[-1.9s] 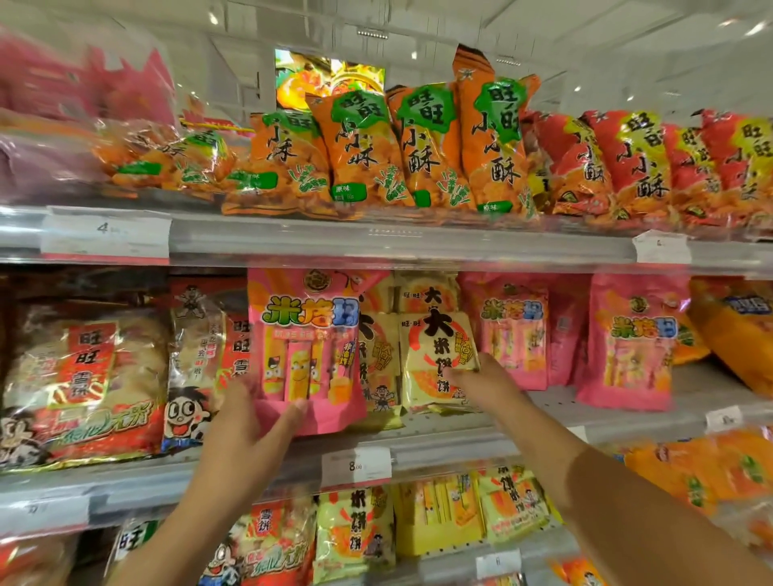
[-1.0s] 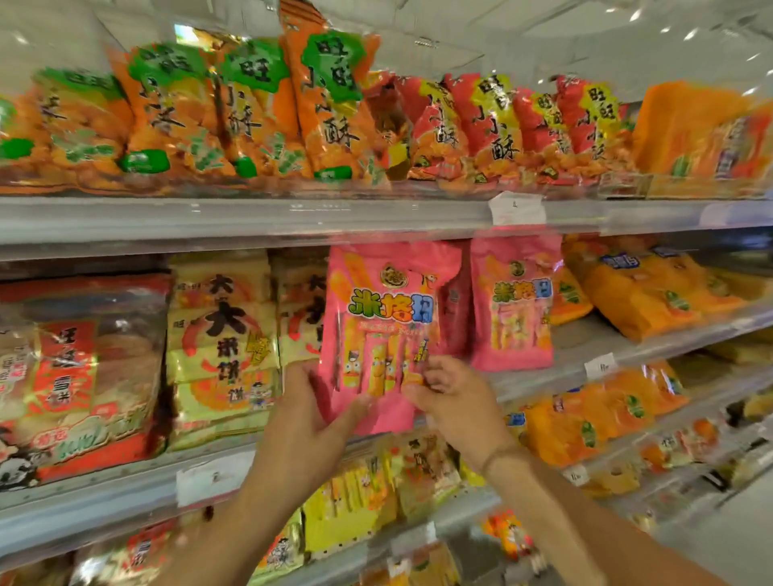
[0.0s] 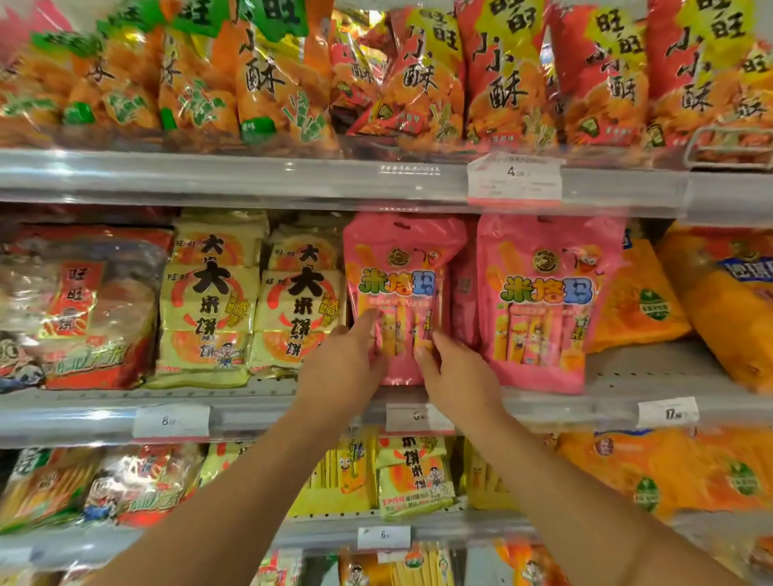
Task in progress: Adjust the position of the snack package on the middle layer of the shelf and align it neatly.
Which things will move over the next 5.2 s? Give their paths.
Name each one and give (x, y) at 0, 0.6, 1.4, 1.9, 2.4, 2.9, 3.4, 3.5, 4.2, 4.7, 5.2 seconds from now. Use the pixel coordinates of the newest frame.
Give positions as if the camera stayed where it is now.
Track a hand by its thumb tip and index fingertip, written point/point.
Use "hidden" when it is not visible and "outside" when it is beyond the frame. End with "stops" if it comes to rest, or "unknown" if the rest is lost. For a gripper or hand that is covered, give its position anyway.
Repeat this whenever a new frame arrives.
pink snack stick bag: (397, 298) (392, 321) stops
yellow snack stick bag: (338, 474) (338, 474) (338, 474) (338, 474) (336, 466) (334, 467) (345, 473) (343, 473) (212, 486) (166, 505) (192, 497)
pale yellow rice cracker pack: (413, 474) (413, 474) (413, 474) (413, 474) (413, 474) (413, 474) (422, 467) (421, 466) (386, 462) (329, 472) (331, 470)
left hand: (386, 352)/(375, 300) (345, 423)/(345, 371) (314, 442)/(320, 401) (329, 552)/(315, 507) (321, 482)/(290, 463) (320, 482)/(288, 470) (341, 493)/(308, 477) (338, 488)/(307, 479) (209, 521)/(160, 539) (135, 558)/(115, 558) (163, 539)/(129, 541)
right hand: (419, 341)/(428, 325) (431, 387)/(444, 347) (467, 436)/(454, 399) (472, 445)/(455, 396) (467, 461)/(461, 396) (416, 500)/(442, 462) (407, 478)/(445, 461) (407, 480)/(451, 455) (395, 473)/(411, 474) (338, 485)/(349, 489) (340, 482)/(378, 469)

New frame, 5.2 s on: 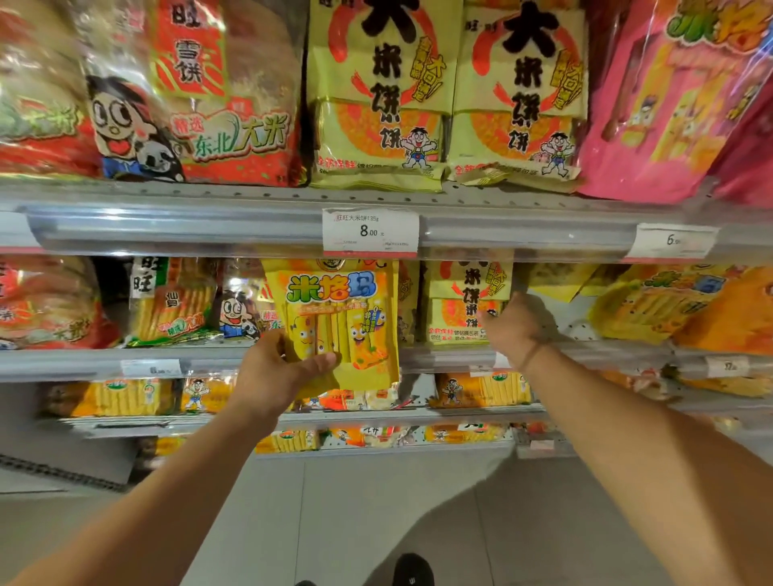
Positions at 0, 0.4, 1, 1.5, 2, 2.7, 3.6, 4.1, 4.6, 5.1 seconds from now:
yellow snack stick bag: (335, 320) (401, 334) (571, 314) (581, 292) (562, 297) (547, 303) stops
small green-trimmed senbei pack: (172, 300) (172, 300) (172, 300) (172, 300) (172, 300) (172, 300) (172, 300) (169, 294) (171, 302) (139, 312)
small red snow cracker pack: (51, 302) (51, 302) (51, 302) (51, 302) (51, 302) (51, 302) (51, 302) (51, 302) (47, 297) (24, 296)
left hand: (338, 356)/(296, 357) (400, 383)/(354, 372) (546, 366)/(543, 350) (553, 348)/(536, 278) (559, 360)/(537, 291) (512, 368)/(499, 322) outside outside outside outside
right hand: (482, 311)/(517, 301) (425, 363)/(445, 342) (585, 341)/(590, 324) (599, 299)/(608, 294) (585, 311)/(592, 300) (603, 337)/(608, 319) (224, 384)/(218, 366) (142, 296)/(205, 275) (138, 283)/(197, 282) (91, 300)/(200, 287)

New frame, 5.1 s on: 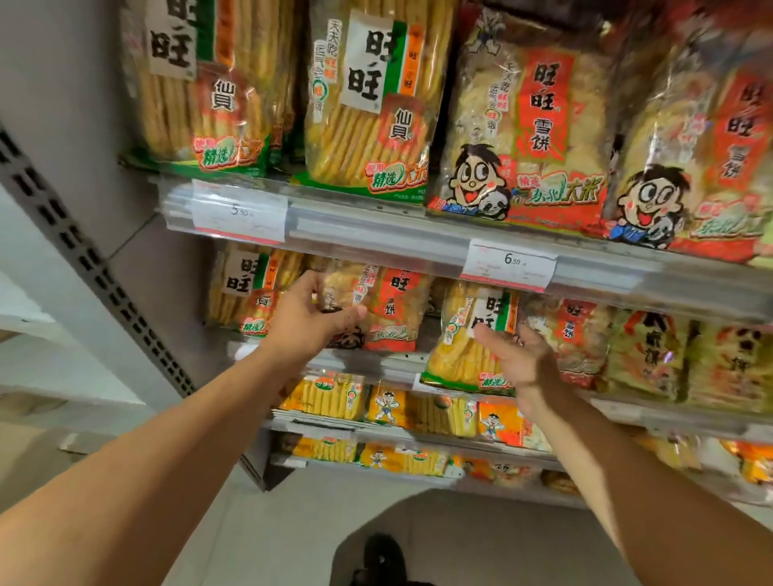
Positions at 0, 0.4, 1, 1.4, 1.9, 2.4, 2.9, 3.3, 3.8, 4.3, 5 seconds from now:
small green-trimmed senbei pack: (473, 336) (440, 342) (343, 296) (348, 294) (349, 290) (329, 303) stops
small red snow cracker pack: (372, 306) (303, 352) (202, 369) (215, 363) (234, 369) (351, 396) (464, 330) (454, 328) (454, 328) (454, 317) (454, 317)
left hand: (365, 311)/(339, 299) (273, 400)/(265, 355) (176, 428)/(159, 382) (176, 419)/(168, 374) (194, 423)/(193, 376) (319, 438)/(318, 386) (435, 363)/(414, 319) (430, 352)/(420, 307) (420, 374)/(417, 314) (410, 397)/(409, 339) (499, 419)/(503, 363)
right hand: (475, 325)/(503, 318) (431, 357)/(451, 343) (322, 317)/(356, 295) (322, 316)/(355, 299) (331, 341)/(383, 306) (347, 423)/(386, 394) (484, 324)/(489, 321) (468, 313)/(477, 322) (474, 350)/(498, 325) (533, 411)/(534, 372) (684, 464)/(678, 397)

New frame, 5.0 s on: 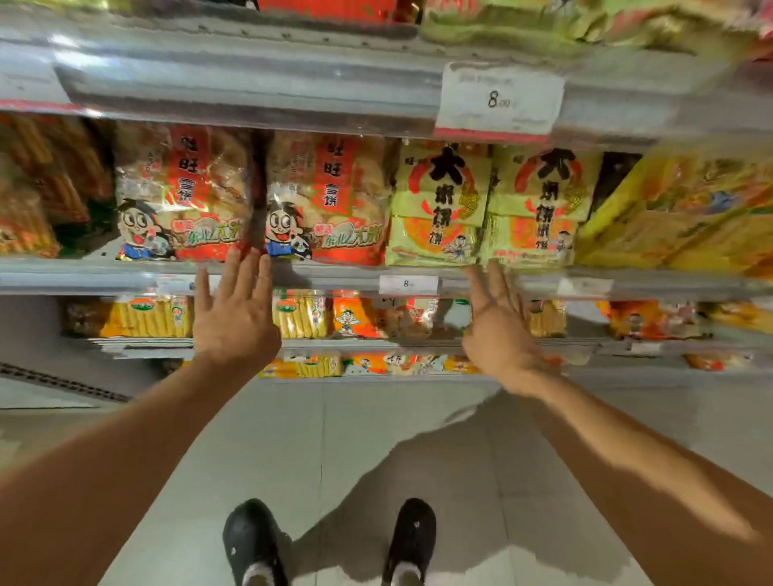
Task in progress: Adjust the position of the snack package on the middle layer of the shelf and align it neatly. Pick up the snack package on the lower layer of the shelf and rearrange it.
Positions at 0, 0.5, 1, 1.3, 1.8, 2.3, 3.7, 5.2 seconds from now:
large orange-red snow cracker bag: (384, 317) (384, 317) (384, 317) (387, 287) (403, 297) (450, 390) outside outside
left hand: (260, 313)/(257, 248) (317, 358)/(299, 305) (371, 328)/(356, 300) (370, 329)/(357, 303) (369, 306)/(349, 285) (421, 385)/(414, 364) outside outside
right hand: (478, 331)/(473, 261) (461, 341)/(469, 287) (417, 304)/(437, 292) (411, 298)/(444, 283) (430, 301)/(447, 281) (487, 410)/(485, 404) outside outside

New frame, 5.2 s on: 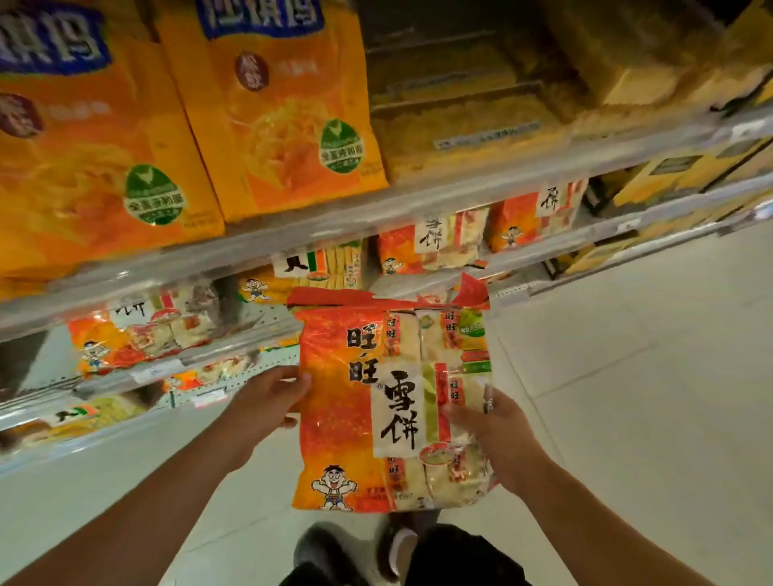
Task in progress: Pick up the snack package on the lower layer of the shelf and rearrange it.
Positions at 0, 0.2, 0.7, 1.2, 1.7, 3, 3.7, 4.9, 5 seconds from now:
large orange-red snow cracker bag: (394, 405) (390, 376) (379, 340) (378, 309) (328, 254) (294, 278) stops
large golden senbei bag: (302, 271) (302, 271) (291, 229) (257, 280) (160, 357) (202, 374) (111, 546) outside outside
left hand: (312, 374)/(313, 376) (272, 319)/(264, 307) (275, 276)/(243, 259) (233, 316)/(204, 299) (145, 415)/(117, 396) (170, 446)/(150, 427) outside outside outside
right hand: (442, 415)/(445, 397) (430, 385)/(432, 368) (414, 344)/(413, 322) (415, 319)/(412, 300) (359, 269)/(356, 252) (263, 372)/(272, 342) (174, 515)/(197, 478) outside outside

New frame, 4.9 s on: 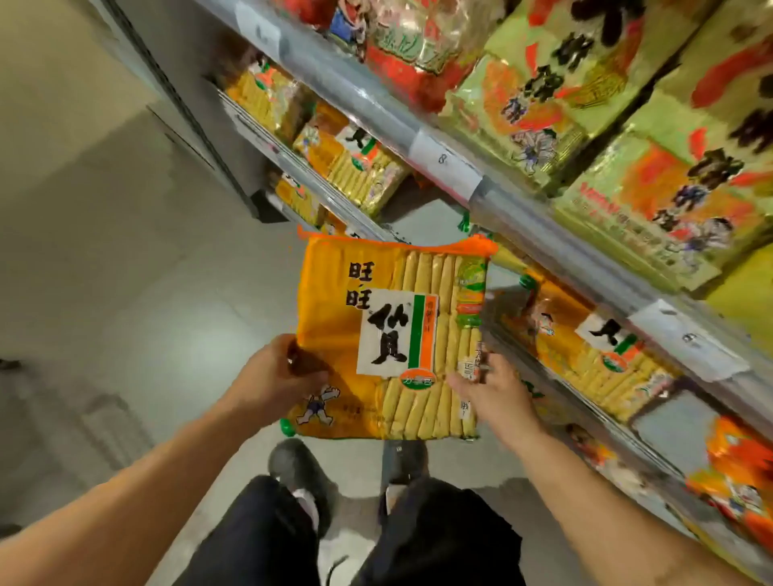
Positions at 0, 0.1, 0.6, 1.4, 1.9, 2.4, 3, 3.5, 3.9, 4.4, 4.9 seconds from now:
large golden senbei bag: (389, 338) (403, 306) (491, 207) (487, 215) (482, 252) (482, 252) (482, 252) (482, 252) (482, 252) (482, 252) hidden
large orange-red snow cracker bag: (432, 306) (432, 306) (432, 306) (432, 306) (432, 306) (444, 303) (424, 330) (379, 405) (496, 563) outside outside
left hand: (327, 373)/(314, 349) (344, 336)/(334, 305) (423, 212)/(434, 190) (436, 206)/(421, 194) (395, 304)/(403, 296) (419, 286)/(415, 267) (400, 310)/(388, 302) (333, 391)/(323, 380) (416, 528)/(412, 465) outside outside
right hand: (444, 372)/(464, 364) (451, 346)/(469, 339) (508, 257)/(520, 268) (501, 265)/(539, 266) (424, 340)/(424, 329) (460, 327)/(484, 328) (449, 338)/(462, 343) (390, 447)/(417, 438) outside unknown

